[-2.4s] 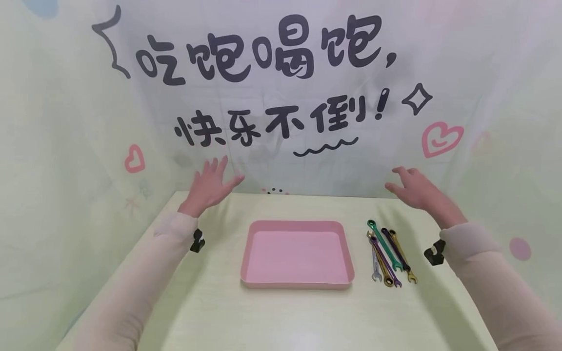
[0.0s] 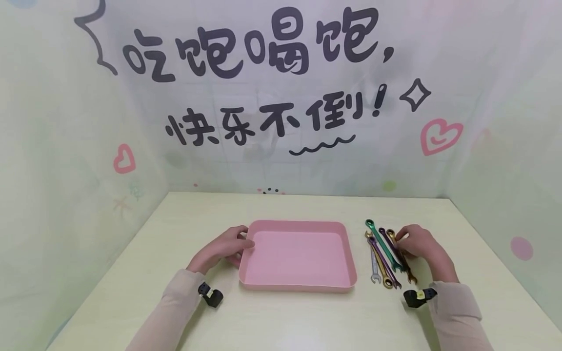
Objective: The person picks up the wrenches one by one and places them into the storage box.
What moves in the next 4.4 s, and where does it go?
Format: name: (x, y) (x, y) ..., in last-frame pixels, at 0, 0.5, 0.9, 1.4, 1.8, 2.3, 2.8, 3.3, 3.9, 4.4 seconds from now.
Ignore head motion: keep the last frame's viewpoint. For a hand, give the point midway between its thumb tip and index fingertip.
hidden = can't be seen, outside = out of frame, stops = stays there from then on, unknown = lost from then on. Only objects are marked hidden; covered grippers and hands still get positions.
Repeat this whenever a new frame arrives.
gold combination wrench: (402, 255) (404, 255) (402, 255) (404, 255) (405, 254) (408, 251) (404, 245) (397, 241) (390, 239) (386, 238)
right hand: (388, 242) (391, 244) (391, 247) (390, 248) (391, 244) (393, 242) (391, 234) (384, 231) (377, 229) (373, 228)

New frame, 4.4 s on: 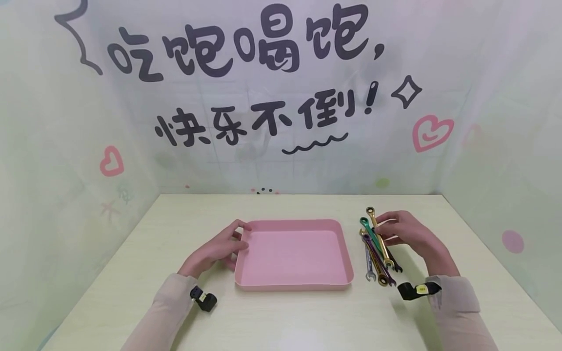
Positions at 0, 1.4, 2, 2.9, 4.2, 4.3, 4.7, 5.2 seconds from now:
gold combination wrench: (379, 236) (373, 235) (372, 236) (367, 237) (362, 239) stops
right hand: (366, 226) (361, 225) (360, 225) (355, 225) (349, 228) stops

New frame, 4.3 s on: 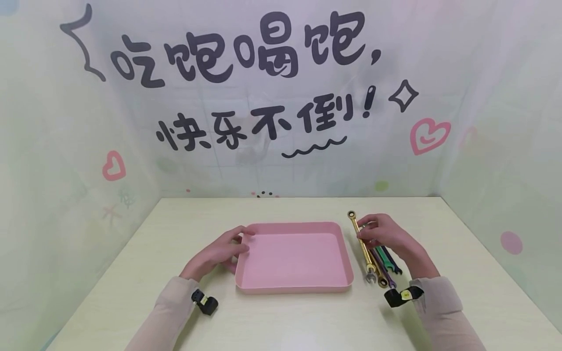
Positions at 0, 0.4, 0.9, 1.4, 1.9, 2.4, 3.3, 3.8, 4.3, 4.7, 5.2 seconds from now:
gold combination wrench: (361, 241) (360, 241) (358, 243) (356, 243) (352, 244) (349, 246) (347, 246) (343, 247) (340, 248) (339, 250) (337, 250)
right hand: (348, 230) (347, 231) (345, 232) (342, 233) (339, 235) (336, 235) (333, 234) (330, 235) (328, 236) stops

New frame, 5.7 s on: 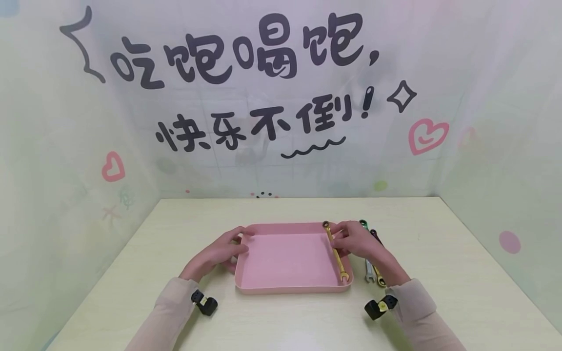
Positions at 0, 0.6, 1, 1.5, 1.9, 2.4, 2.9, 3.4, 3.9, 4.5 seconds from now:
gold combination wrench: (335, 251) (332, 251) (330, 252) (328, 254) (328, 255) (326, 256) stops

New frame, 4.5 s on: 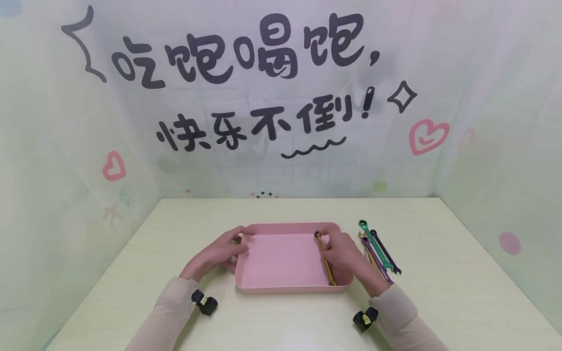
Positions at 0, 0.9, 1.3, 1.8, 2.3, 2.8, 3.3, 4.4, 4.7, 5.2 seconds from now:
right hand: (314, 241) (313, 253) (312, 257) (312, 258) (313, 257) (313, 253) (312, 246) (324, 237) (328, 234) (329, 235)

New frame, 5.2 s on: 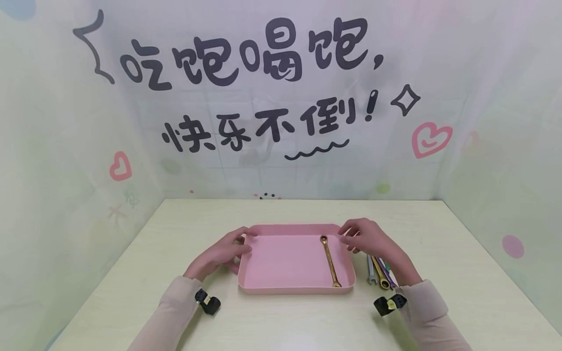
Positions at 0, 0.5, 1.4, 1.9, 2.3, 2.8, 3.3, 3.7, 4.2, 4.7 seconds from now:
right hand: (332, 236) (332, 237) (333, 238) (335, 238) (336, 238) (339, 239) (343, 238) (349, 237) (361, 236) (370, 241)

